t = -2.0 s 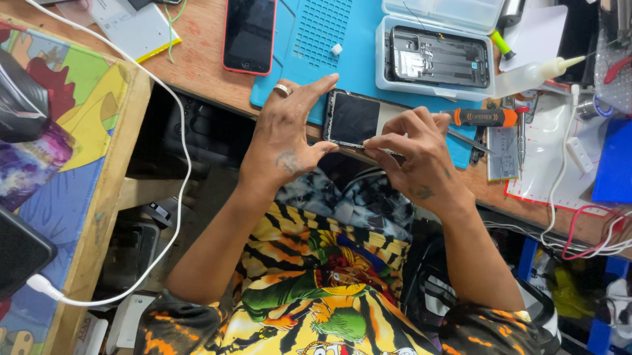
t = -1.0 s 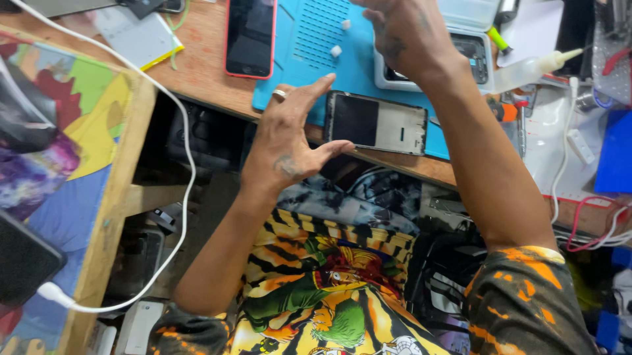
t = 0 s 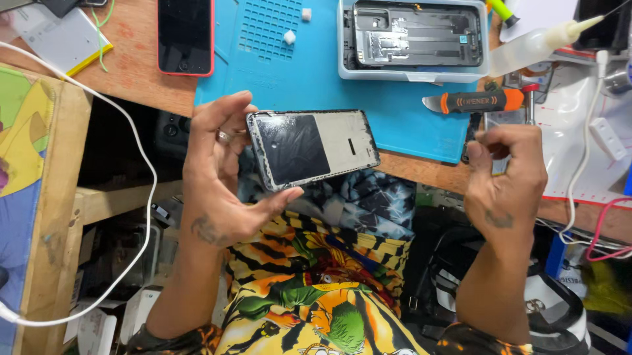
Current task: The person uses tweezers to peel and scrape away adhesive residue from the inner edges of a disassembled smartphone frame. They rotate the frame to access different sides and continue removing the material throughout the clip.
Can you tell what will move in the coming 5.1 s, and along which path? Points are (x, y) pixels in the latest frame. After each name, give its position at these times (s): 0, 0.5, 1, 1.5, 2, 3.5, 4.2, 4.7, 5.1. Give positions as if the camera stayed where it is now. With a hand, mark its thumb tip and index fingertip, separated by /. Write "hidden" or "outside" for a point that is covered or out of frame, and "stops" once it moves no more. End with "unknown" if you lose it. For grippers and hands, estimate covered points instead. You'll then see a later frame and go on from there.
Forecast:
disassembled smartphone frame: (314, 148) (332, 166) (322, 166) (310, 164) (313, 169) (315, 172) (311, 168) stops
metal tweezers: (486, 126) (411, 184) (416, 184) (421, 192) (419, 193) (415, 192) (411, 181) (413, 188) (405, 182)
left hand: (306, 191)/(247, 101) (341, 213)/(271, 127) (355, 202)/(301, 126) (336, 192)/(286, 137) (342, 198)/(290, 142) (343, 201)/(291, 152) (340, 196)/(287, 145) stops
right hand: (466, 145)/(479, 142) (392, 179)/(409, 179) (397, 181)/(413, 179) (403, 189)/(417, 189) (401, 187)/(415, 188) (397, 182)/(409, 190) (391, 169)/(404, 179) (395, 178)/(407, 186) (388, 167)/(399, 177)

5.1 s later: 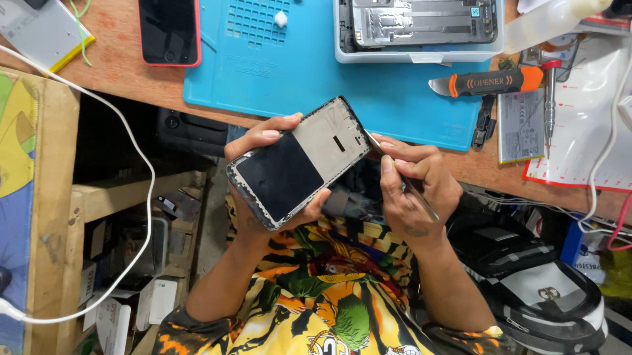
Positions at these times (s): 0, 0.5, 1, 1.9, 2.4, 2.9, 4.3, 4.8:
metal tweezers: (402, 176) (391, 165) (395, 164) (398, 173) (394, 165) (395, 183) (389, 172) (393, 186)
right hand: (388, 156)/(400, 168) (374, 141)/(388, 156) (378, 144)/(390, 155) (384, 152)/(395, 166) (379, 146)/(391, 159) (380, 160)/(394, 178) (373, 154)/(389, 168) (377, 170)/(394, 183)

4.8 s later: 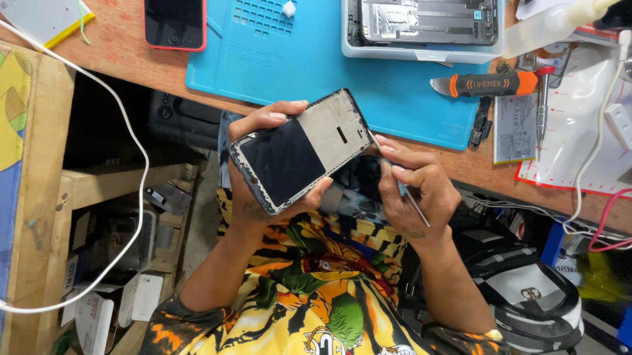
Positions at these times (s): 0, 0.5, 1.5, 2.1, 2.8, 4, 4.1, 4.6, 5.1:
disassembled smartphone frame: (301, 151) (301, 153) (299, 150) (298, 153) (297, 124) (305, 122) (293, 124) (284, 148) (296, 160)
metal tweezers: (398, 178) (384, 158) (401, 169) (401, 166) (446, 170) (429, 187) (433, 182) (392, 158) (411, 183)
left hand: (331, 181)/(279, 127) (332, 182)/(282, 127) (327, 182)/(276, 125) (326, 183)/(276, 128) (315, 170)/(269, 102) (315, 176)/(304, 165) (312, 171)/(298, 160) (249, 164)/(269, 106) (314, 196)/(259, 110)
right hand: (383, 162)/(400, 175) (367, 140)/(384, 153) (386, 152)/(399, 164) (385, 145)/(400, 156) (429, 165)/(449, 160) (416, 183)/(415, 169) (420, 182)/(419, 162) (380, 158)/(384, 126) (395, 164)/(405, 161)

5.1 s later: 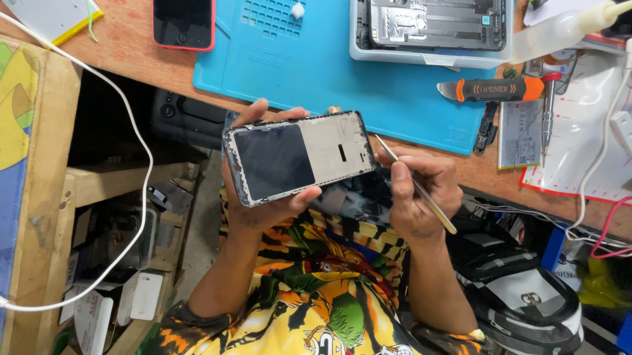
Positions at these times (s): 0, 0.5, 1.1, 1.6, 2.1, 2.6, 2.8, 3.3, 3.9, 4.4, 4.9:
disassembled smartphone frame: (300, 158) (302, 165) (298, 160) (297, 157) (307, 171) (313, 173) (311, 172) (304, 165) (298, 162) (297, 157) (302, 165)
metal tweezers: (415, 183) (405, 179) (401, 167) (397, 158) (409, 171) (401, 170) (399, 167) (402, 167) (396, 161) (409, 141) (408, 159)
left hand: (318, 195)/(264, 106) (328, 201)/(273, 127) (321, 193)/(266, 121) (319, 189)/(266, 118) (338, 202)/(281, 140) (350, 203)/(291, 139) (348, 201)/(290, 135) (336, 191)/(281, 131) (328, 189)/(277, 131) (316, 188)/(272, 127) (326, 195)/(278, 135)
right hand: (399, 164)/(409, 161) (385, 153)/(395, 159) (382, 139)/(389, 150) (378, 130)/(383, 141) (391, 145)/(395, 154) (381, 143)/(390, 153) (377, 141)/(388, 150) (383, 138)/(390, 151) (378, 132)/(385, 147) (382, 123)/(388, 131) (388, 134)/(393, 141)

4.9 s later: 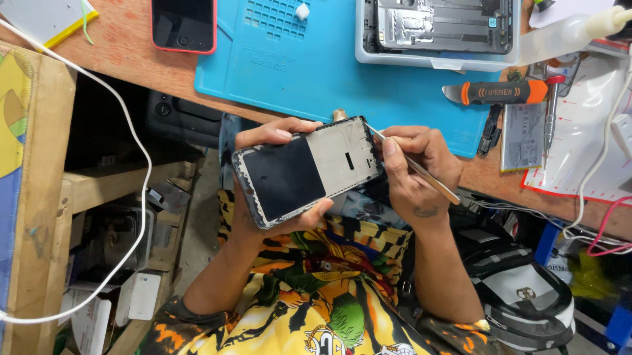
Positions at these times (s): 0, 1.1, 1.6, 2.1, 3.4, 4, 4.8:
disassembled smartphone frame: (308, 172) (305, 192) (325, 247) (318, 239) (321, 229) (309, 185) (325, 192)
metal tweezers: (413, 164) (427, 153) (437, 175) (449, 187) (447, 203) (399, 193) (383, 183)
left hand: (331, 201)/(284, 142) (332, 224)/(285, 160) (351, 293)/(321, 232) (342, 278)/(299, 200) (343, 266)/(306, 184) (346, 220)/(284, 127) (363, 218)/(317, 128)
right hand: (392, 139)/(397, 146) (401, 144)/(399, 132) (387, 179)/(399, 166) (409, 175)/(420, 167) (407, 190)/(434, 185) (386, 181)/(395, 169) (368, 172)/(382, 174)

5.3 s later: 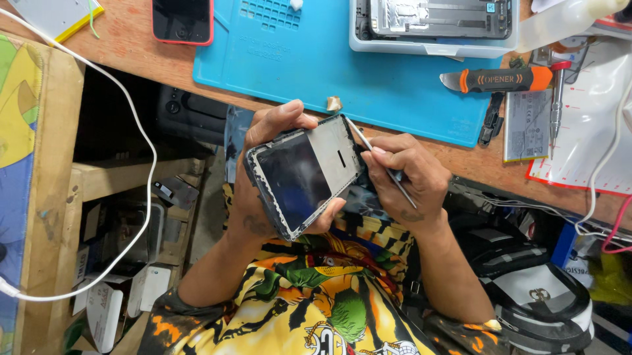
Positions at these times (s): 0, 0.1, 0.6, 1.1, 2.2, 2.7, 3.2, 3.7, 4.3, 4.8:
disassembled smartphone frame: (305, 175) (302, 175) (300, 152) (306, 162) (321, 171) (308, 166) (295, 155) stops
metal tweezers: (381, 164) (379, 165) (411, 183) (404, 180) (402, 181) (403, 176) (397, 166) stops
left hand: (344, 205)/(293, 115) (343, 205)/(291, 115) (339, 182)/(276, 117) (346, 182)/(284, 141) (358, 192)/(310, 169) (353, 184)/(289, 150) (333, 172)/(271, 130) stops
right hand: (363, 153)/(377, 155) (365, 154)/(377, 157) (398, 167)/(408, 162) (390, 161)/(400, 166) (390, 158)/(398, 167) (387, 155)/(399, 167) (383, 149)/(394, 159) (385, 152)/(396, 162) (385, 150)/(396, 159) (384, 147)/(394, 156)

